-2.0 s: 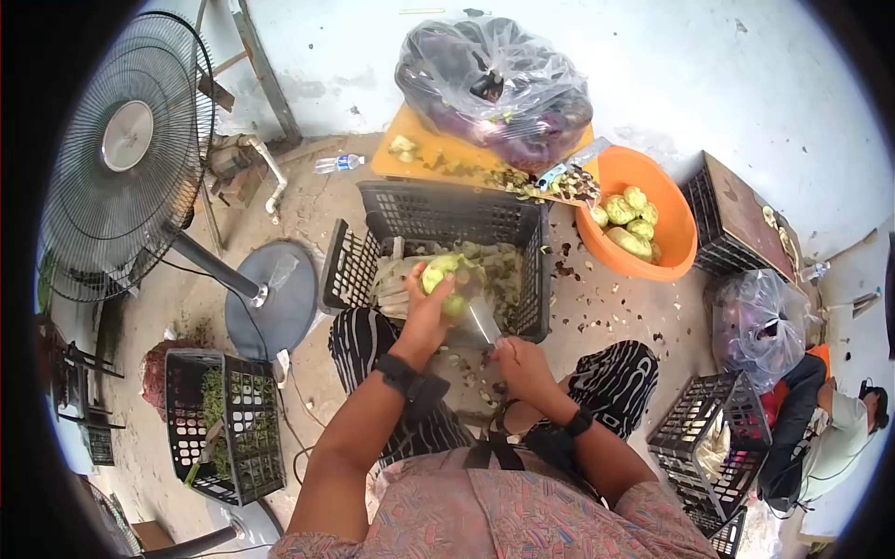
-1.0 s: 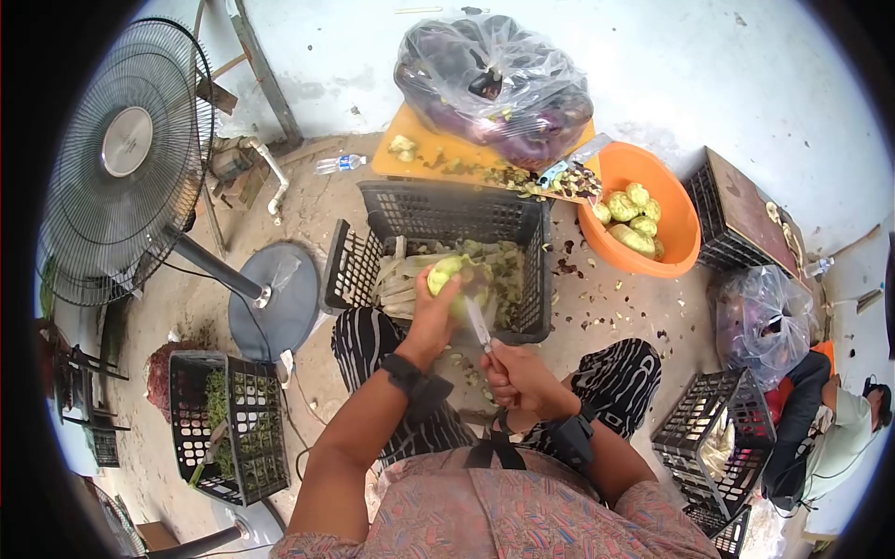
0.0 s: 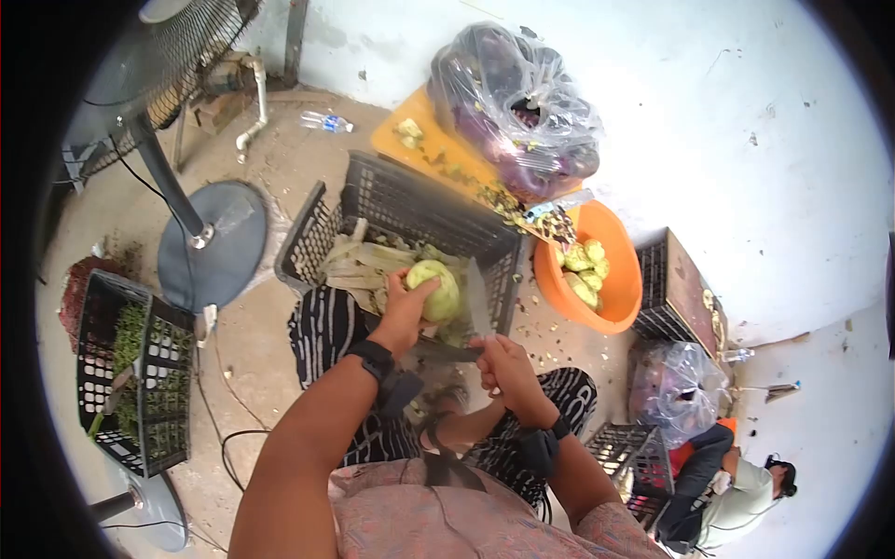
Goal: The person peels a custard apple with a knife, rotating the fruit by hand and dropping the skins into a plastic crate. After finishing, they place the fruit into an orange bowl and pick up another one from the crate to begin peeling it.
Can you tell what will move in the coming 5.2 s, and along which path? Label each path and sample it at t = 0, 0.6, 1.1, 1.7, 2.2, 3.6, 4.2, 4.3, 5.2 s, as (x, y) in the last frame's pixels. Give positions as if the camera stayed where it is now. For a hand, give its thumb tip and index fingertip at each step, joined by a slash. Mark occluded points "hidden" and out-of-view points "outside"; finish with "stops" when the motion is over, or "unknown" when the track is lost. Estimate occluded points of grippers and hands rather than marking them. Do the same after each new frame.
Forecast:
pale green peeled fruit: (434, 291) (444, 252) (477, 251) (478, 257) (468, 259) (454, 254) (449, 252) (450, 253) (432, 247)
small paring knife: (480, 316) (480, 251) (511, 238) (507, 237) (499, 242) (479, 258) (484, 260) (484, 260) (497, 266)
left hand: (434, 277)/(415, 269) (426, 232)/(437, 233) (468, 236)/(474, 234) (475, 238)/(485, 242) (453, 232)/(471, 242) (436, 220)/(464, 233) (431, 220)/(459, 233) (433, 219)/(461, 233) (414, 211)/(443, 222)
right hand: (486, 338)/(472, 344) (491, 286)/(478, 293) (501, 264)/(499, 269) (494, 270)/(503, 264) (493, 276)/(498, 263) (496, 289)/(497, 275) (500, 289)/(504, 274) (500, 289)/(503, 275) (511, 291)/(513, 278)

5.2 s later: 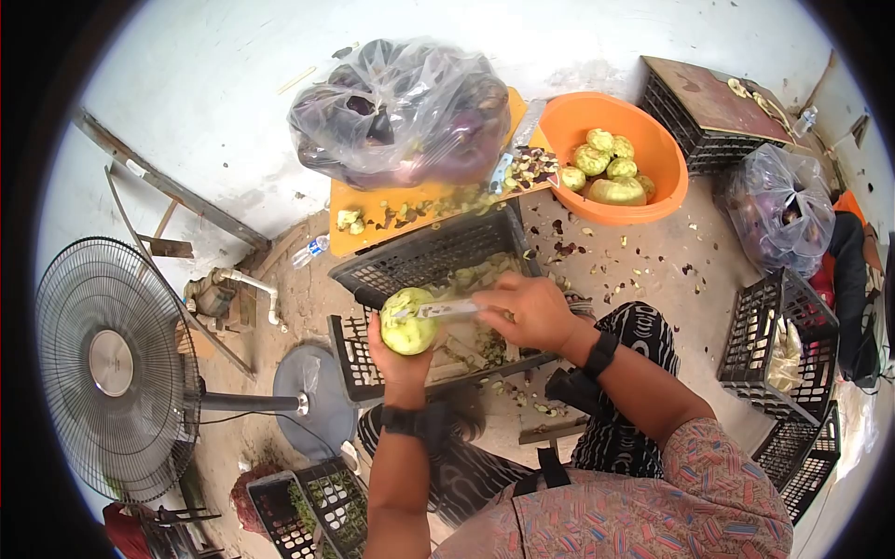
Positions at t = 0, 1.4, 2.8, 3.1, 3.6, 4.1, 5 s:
pale green peeled fruit: (410, 321) (420, 335) (419, 328) (432, 314) (449, 307) (446, 311) (419, 313)
small paring knife: (453, 307) (449, 328) (443, 299) (443, 278) (462, 256) (458, 256) (421, 325)
left hand: (369, 314)/(402, 293) (378, 317)/(417, 302) (381, 320)/(414, 302) (394, 315)/(422, 293) (415, 317)/(428, 297) (416, 322)/(440, 296) (393, 326)/(409, 298)
right hand: (483, 318)/(479, 302) (485, 332)/(477, 318) (471, 312)/(473, 301) (455, 324)/(463, 308) (470, 299)/(473, 273) (469, 296)/(471, 274) (464, 339)/(454, 324)

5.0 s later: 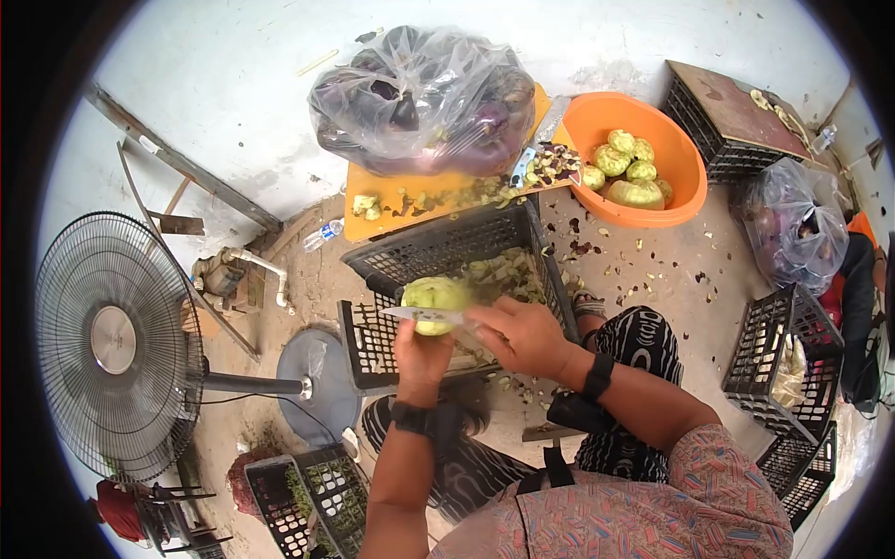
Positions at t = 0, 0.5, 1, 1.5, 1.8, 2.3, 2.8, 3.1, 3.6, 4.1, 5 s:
pale green peeled fruit: (435, 303) (438, 305) (430, 307) (438, 303) (432, 309) (431, 305) (428, 309) (444, 307) (418, 309) (434, 310) (436, 321)
small paring knife: (438, 316) (443, 311) (452, 299) (441, 315) (458, 301) (440, 317) (447, 315) (439, 317) (452, 308) (441, 323) (452, 296)
left hand: (408, 316)/(426, 287) (420, 313)/(435, 289) (421, 317)/(409, 288) (442, 318)/(412, 284) (432, 321)/(406, 289) (438, 323)/(401, 286) (435, 326)/(400, 290) (454, 329)/(417, 291) (417, 328)/(386, 293) (431, 328)/(407, 288) (419, 332)/(413, 292)
right hand: (481, 334)/(472, 317) (487, 327)/(474, 310) (494, 318)/(484, 303) (486, 331)/(474, 315) (495, 318)/(487, 303) (485, 332)/(473, 318) (493, 328)/(483, 315) (479, 333)/(469, 317) (496, 322)/(487, 309) (487, 334)/(474, 321) (489, 317)/(479, 304)

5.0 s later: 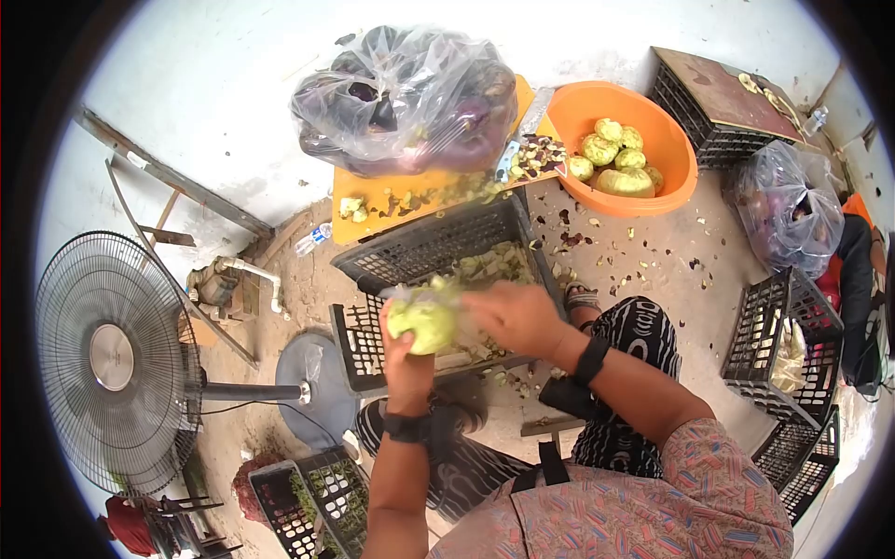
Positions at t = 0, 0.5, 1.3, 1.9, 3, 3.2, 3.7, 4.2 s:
small paring knife: (436, 296) (424, 321) (434, 330) (432, 281) (422, 309) (426, 306) (423, 318) (425, 323)
left hand: (405, 334)/(399, 293) (374, 324)/(395, 291) (379, 313)/(422, 290) (391, 311)/(425, 289) (406, 317)/(395, 295) (390, 322)/(389, 299) (362, 316)/(400, 288) (369, 315)/(409, 287)
right hand: (475, 316)/(464, 303) (470, 332)/(459, 319) (476, 336)/(464, 323) (471, 306)/(463, 290) (462, 331)/(453, 316) (468, 325)/(459, 311) (466, 333)/(457, 318) (469, 335)/(457, 321)

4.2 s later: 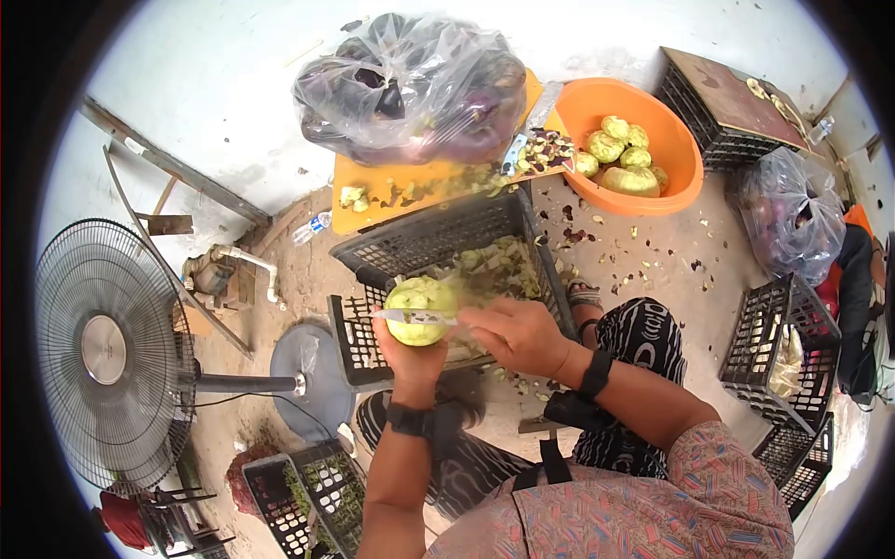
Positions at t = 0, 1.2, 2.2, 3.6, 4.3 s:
pale green peeled fruit: (420, 310) (426, 328) (432, 322) (439, 313) (439, 310)
small paring knife: (431, 319) (458, 295) (449, 319) (461, 288) (442, 320)
left hand: (371, 309)/(412, 280) (373, 309)/(430, 290) (383, 304)/(438, 291) (431, 331)/(416, 287) (434, 329)/(417, 284)
right hand: (475, 332)/(464, 318) (500, 312)/(489, 297) (494, 328)/(482, 313) (499, 311)/(491, 297) (487, 330)/(476, 317)

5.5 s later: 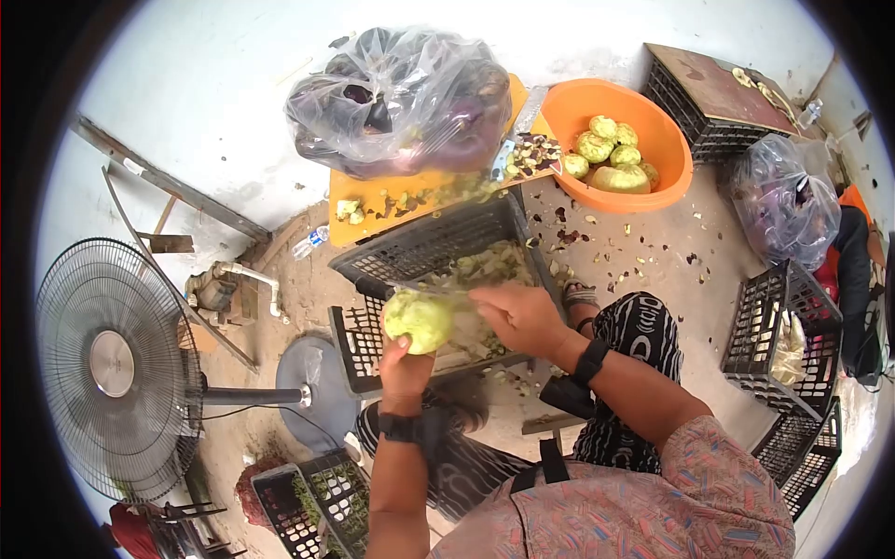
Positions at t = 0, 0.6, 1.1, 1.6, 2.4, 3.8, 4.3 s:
pale green peeled fruit: (417, 320) (426, 317) (426, 325) (425, 324) (429, 323) (420, 310) (435, 306)
small paring knife: (442, 292) (437, 318) (441, 322) (443, 319) (442, 324) (449, 279) (441, 325)
left hand: (399, 336)/(406, 296) (410, 339)/(407, 293) (390, 335)/(416, 301) (392, 334)/(417, 299) (398, 334)/(420, 299) (386, 320)/(413, 287) (390, 296)/(429, 277)
right hand: (484, 310)/(475, 296) (480, 325)/(470, 313) (484, 328)/(473, 316) (484, 327)/(474, 315) (483, 331)/(473, 319) (486, 304)/(481, 288) (473, 324)/(479, 307)

